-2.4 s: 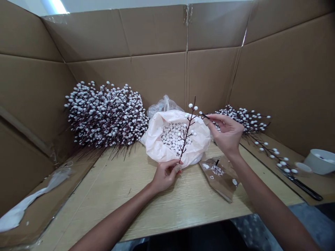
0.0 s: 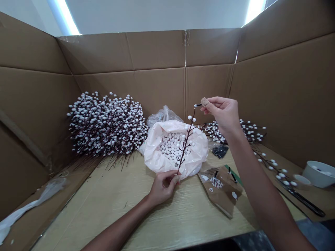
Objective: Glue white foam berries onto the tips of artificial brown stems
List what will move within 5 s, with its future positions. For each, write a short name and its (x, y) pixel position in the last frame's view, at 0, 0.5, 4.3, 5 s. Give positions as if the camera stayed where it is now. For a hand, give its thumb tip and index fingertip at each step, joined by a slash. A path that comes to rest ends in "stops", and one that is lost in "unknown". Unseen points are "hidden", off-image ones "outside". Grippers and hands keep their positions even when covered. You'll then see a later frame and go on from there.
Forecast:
brown stem with white berries: (186, 139) (185, 140) (185, 139) (173, 137)
short black glue applicator stick: (199, 105) (222, 121) (241, 205) (241, 205)
right hand: (200, 100)/(202, 105) (224, 120)/(224, 118) unknown

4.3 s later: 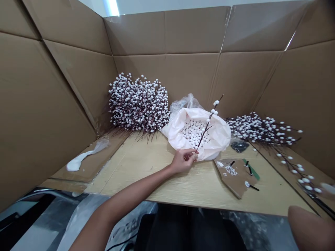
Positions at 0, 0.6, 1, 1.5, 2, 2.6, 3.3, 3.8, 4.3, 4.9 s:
brown stem with white berries: (207, 125) (197, 121) (196, 121) (191, 127) (187, 125) (187, 127) (190, 129) (192, 131) (196, 132) (197, 131)
left hand: (198, 156)/(199, 154) (197, 151)/(197, 150) (197, 150)/(197, 156) (192, 142)/(190, 139) (190, 140)/(187, 138) (190, 141)/(186, 138) (192, 143)/(188, 140) (193, 144)/(189, 142) (196, 148)/(191, 145) (196, 148)/(192, 145)

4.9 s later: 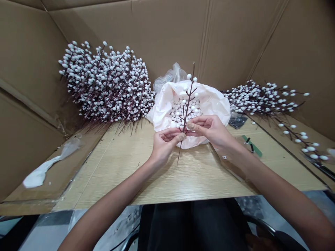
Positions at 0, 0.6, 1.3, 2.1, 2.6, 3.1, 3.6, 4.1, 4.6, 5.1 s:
brown stem with white berries: (186, 113) (186, 112) (185, 111) (186, 110) (186, 106) (197, 86) (217, 18) outside outside outside
white foam berry: (188, 126) (187, 127) (186, 128) (184, 127) (186, 123) (198, 104) (212, 47) (212, 32) (211, 33) (206, 40)
left hand: (187, 135)/(182, 132) (186, 134)/(180, 131) (184, 132)/(178, 130) (182, 130)/(178, 127) (185, 129)/(180, 124) (197, 117)/(191, 110) (208, 66)/(206, 71) (205, 53)/(206, 65) (204, 57)/(208, 64) (201, 58)/(207, 65)
right hand: (187, 126)/(187, 127) (186, 127)/(186, 126) (185, 127)/(185, 126) (184, 127)/(184, 127) (187, 122)/(186, 121) (201, 103)/(199, 104) (219, 42)/(214, 47) (218, 25)/(215, 29) (219, 21)/(209, 36) (214, 29)/(202, 41)

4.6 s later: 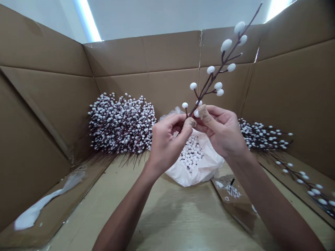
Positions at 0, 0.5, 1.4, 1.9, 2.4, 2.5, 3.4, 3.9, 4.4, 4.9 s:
brown stem with white berries: (202, 93) (201, 95) (199, 95) (174, 96) (175, 103) (168, 108) (161, 114) (166, 113) (171, 115) (172, 117)
white foam berry: (197, 113) (195, 114) (193, 114) (178, 108) (172, 114) (166, 120) (159, 131) (164, 134) (166, 136) (167, 137)
left hand: (195, 123)/(198, 125) (193, 122)/(198, 125) (194, 121)/(197, 123) (183, 115)/(185, 116) (170, 124)/(174, 113) (164, 116)/(167, 108) (169, 115)/(160, 111) (174, 118)/(166, 114) (179, 121)/(171, 116) (180, 122)/(171, 118)
right hand: (199, 110)/(196, 112) (198, 112)/(193, 112) (197, 113)/(193, 112) (184, 144)/(181, 143) (173, 148)/(178, 150) (169, 151)/(175, 155) (171, 150)/(172, 158) (190, 157)/(187, 157) (189, 157)/(189, 156) (186, 142)/(185, 137)

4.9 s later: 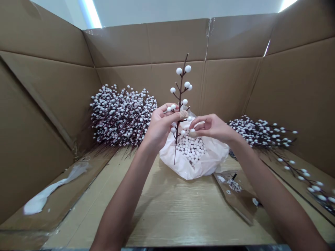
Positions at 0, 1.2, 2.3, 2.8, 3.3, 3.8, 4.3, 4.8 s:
brown stem with white berries: (180, 109) (192, 110) (191, 111) (190, 111) (190, 108) (189, 109) (185, 108) (176, 116)
white foam berry: (192, 131) (207, 111) (203, 114) (202, 114) (200, 115) (198, 116) (197, 110) (181, 102)
left hand: (188, 115)/(178, 110) (204, 123)/(189, 119) (203, 125)/(190, 119) (201, 124)/(188, 118) (204, 121)/(187, 118) (205, 121)/(187, 118) (196, 118)/(183, 106) (180, 110)/(174, 104)
right hand: (191, 135)/(189, 131) (211, 106)/(206, 110) (205, 109)/(203, 112) (204, 109)/(200, 112) (201, 112)/(200, 112) (199, 113)/(198, 113) (217, 100)/(198, 107) (178, 155)/(179, 155)

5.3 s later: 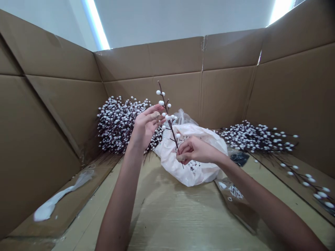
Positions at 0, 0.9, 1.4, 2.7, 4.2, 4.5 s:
brown stem with white berries: (171, 124) (171, 138) (177, 145) (183, 145) (185, 149) (186, 146)
left hand: (160, 115)/(162, 106) (169, 116)/(164, 112) (179, 122)/(175, 116) (191, 128)/(186, 122) (198, 131)/(190, 126) (197, 130)/(188, 124)
right hand: (175, 164)/(178, 162) (194, 151)/(191, 152) (200, 163)/(197, 161) (202, 123)/(201, 122) (198, 121)/(198, 123) (196, 121)/(197, 123)

